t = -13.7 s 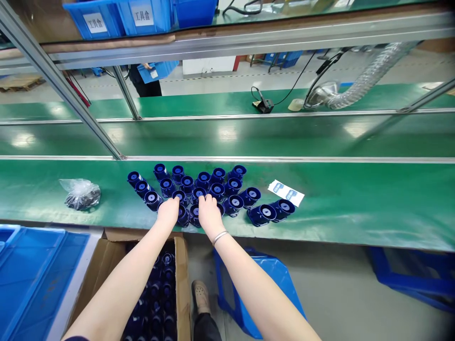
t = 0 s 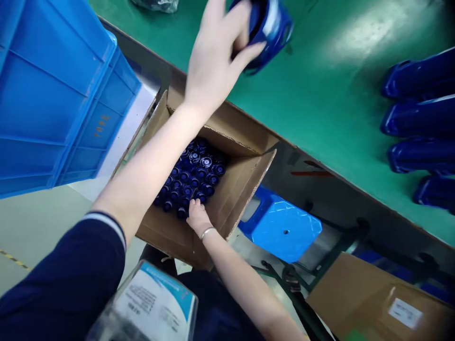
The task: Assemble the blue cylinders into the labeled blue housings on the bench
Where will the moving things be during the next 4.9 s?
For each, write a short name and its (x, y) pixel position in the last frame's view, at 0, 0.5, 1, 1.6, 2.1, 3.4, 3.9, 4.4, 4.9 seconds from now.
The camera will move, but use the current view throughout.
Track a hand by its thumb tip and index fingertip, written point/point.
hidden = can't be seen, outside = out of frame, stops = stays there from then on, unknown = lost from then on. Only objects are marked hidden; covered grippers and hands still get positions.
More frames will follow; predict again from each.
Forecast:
blue housing with white label: (264, 34) (166, 183) (172, 151) (179, 136) (281, 122) hidden hidden hidden hidden
bunch of three blue housings: hidden hidden hidden outside outside outside outside (198, 173) (167, 174)
bunch of three blue housings: hidden hidden hidden outside outside outside outside (429, 181) (242, 194)
left hand: (260, 60)/(226, 80) (170, 190)/(166, 182) (173, 157)/(167, 146) (178, 140)/(174, 130) outside outside outside (200, 172)/(202, 163) (178, 177)/(174, 174)
right hand: (189, 216)/(190, 206) (180, 214)/(184, 212) (175, 206)/(178, 202) (321, 174)/(327, 162) outside outside outside unknown

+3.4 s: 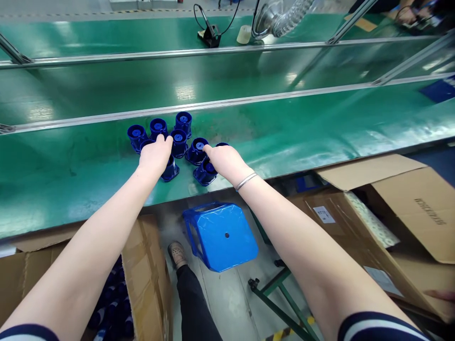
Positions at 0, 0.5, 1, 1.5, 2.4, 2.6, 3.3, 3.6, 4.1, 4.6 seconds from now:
bunch of three blue housings: (168, 154) (172, 164) (65, 318) (94, 309) (104, 293) (103, 292) (96, 281) (94, 280) (101, 288) (100, 287)
bunch of three blue housings: (207, 160) (205, 165) (147, 230) outside (105, 272) (111, 270) (117, 275) (115, 275) (134, 269) (131, 272)
left hand: (162, 152)/(170, 143) (173, 161)/(175, 157) (44, 332)/(54, 313) (104, 303)/(100, 303) (105, 306)/(105, 289) (106, 305)/(103, 289) (100, 286)/(94, 289) (95, 285)/(88, 286) (117, 295)/(100, 304) (114, 295)/(109, 291)

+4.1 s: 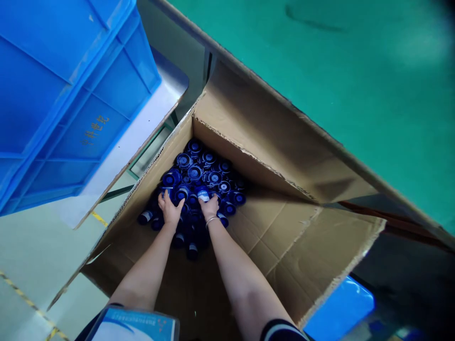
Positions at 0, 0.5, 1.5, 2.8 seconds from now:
bunch of three blue housings: (174, 180) (175, 178) (191, 166) hidden
bunch of three blue housings: (203, 194) (203, 195) (226, 203) hidden
left hand: (183, 199)/(166, 190) (182, 198)/(178, 189) (205, 197)/(203, 177) unknown

